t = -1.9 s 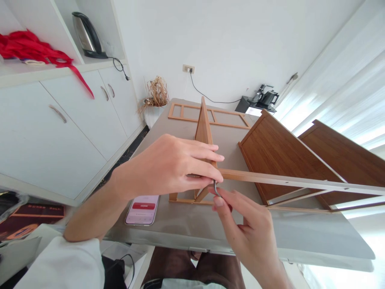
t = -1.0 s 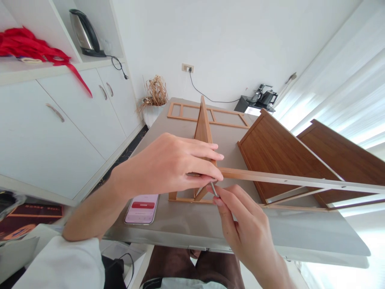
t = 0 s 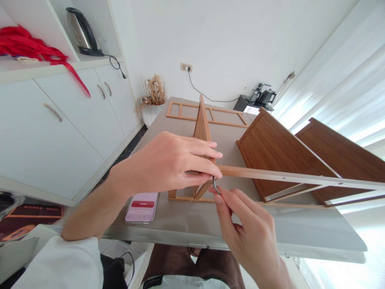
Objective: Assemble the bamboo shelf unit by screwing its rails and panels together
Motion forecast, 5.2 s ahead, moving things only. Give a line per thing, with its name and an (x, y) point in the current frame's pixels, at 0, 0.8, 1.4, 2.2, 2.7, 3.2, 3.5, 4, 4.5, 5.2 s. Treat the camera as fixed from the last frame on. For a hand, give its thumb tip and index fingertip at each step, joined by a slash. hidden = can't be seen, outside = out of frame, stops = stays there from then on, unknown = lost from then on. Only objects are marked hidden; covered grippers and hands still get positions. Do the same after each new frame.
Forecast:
L-shaped metal hex key: (215, 187) (209, 190) (214, 190) (215, 188) (211, 190) (208, 190) (205, 190) (226, 191) (222, 196) (219, 187)
left hand: (208, 173)/(215, 178) (206, 174)/(218, 179) (208, 174)/(220, 177) (207, 170)/(228, 157) (208, 170)/(220, 169) (208, 170)/(218, 169) (208, 170)/(219, 170) (208, 171)/(223, 168) (207, 172)/(225, 173) (207, 172)/(223, 174)
right hand: (217, 201)/(209, 194) (202, 198)/(194, 201) (221, 200)/(211, 190) (220, 200)/(211, 189) (207, 199)/(200, 197) (195, 198)/(183, 196) (194, 196)/(184, 195) (226, 202)/(218, 192) (237, 200)/(231, 195) (235, 193)/(230, 190)

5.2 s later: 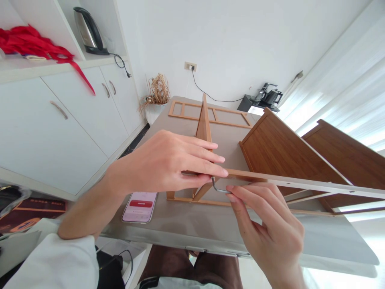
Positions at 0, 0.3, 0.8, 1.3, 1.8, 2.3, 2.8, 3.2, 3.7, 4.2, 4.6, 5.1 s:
L-shaped metal hex key: (219, 190) (215, 189) (205, 191) (203, 191) (215, 193) (216, 190) (216, 189) (213, 190) (206, 191) (204, 191) (202, 189) (228, 204)
right hand: (236, 197)/(230, 195) (216, 202)/(210, 201) (190, 196)/(182, 200) (188, 195)/(184, 198) (223, 200)/(215, 196) (224, 198)/(217, 194) (226, 203)/(218, 195) (210, 203)/(202, 197) (189, 195)/(182, 197) (188, 198)/(184, 208) (189, 195)/(183, 204) (218, 209)/(210, 204)

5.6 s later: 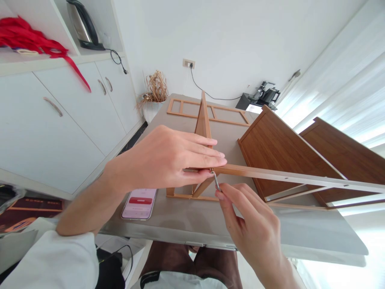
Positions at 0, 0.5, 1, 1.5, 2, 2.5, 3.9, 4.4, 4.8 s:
L-shaped metal hex key: (217, 185) (215, 184) (218, 186) (209, 186) (206, 185) (220, 196) (215, 186) (219, 184) (211, 184)
right hand: (223, 198)/(217, 194) (220, 197)/(215, 192) (227, 199)/(221, 193) (196, 195)/(188, 200) (190, 192)/(182, 199) (211, 200)/(204, 200) (224, 199)/(220, 203) (232, 197)/(228, 199) (202, 196)/(197, 207)

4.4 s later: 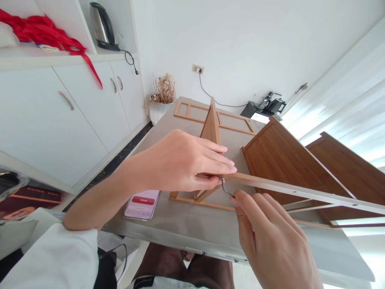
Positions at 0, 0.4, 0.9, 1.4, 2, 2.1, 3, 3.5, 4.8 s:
L-shaped metal hex key: (226, 192) (219, 191) (212, 194) (226, 192) (224, 190) (225, 190) (216, 192) (215, 192) (223, 191)
right hand: (239, 207)/(235, 208) (210, 203)/(204, 213) (198, 198)/(191, 209) (225, 203)/(219, 204) (224, 202)/(220, 202) (224, 202)/(220, 203) (203, 197)/(193, 211) (201, 200)/(193, 214) (228, 204)/(223, 204)

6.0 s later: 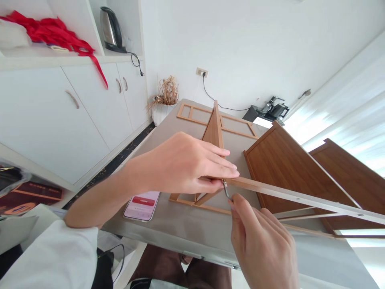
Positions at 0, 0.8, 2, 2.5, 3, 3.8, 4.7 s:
L-shaped metal hex key: (227, 194) (227, 195) (217, 205) (222, 191) (223, 193) (221, 208) (220, 194)
right hand: (239, 207)/(231, 204) (234, 208)/(228, 207) (207, 207)/(199, 206) (220, 202)/(214, 205) (227, 207)/(223, 216) (209, 209)/(203, 211) (213, 202)/(211, 219)

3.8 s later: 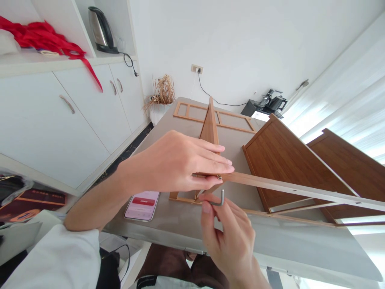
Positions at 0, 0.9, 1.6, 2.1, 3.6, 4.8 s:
L-shaped metal hex key: (218, 204) (216, 190) (213, 191) (207, 206) (223, 187) (219, 191)
right hand: (205, 206)/(200, 208) (209, 198)/(208, 215) (201, 201)/(194, 208) (199, 208)/(189, 208) (228, 200)/(221, 203) (214, 199)/(208, 207)

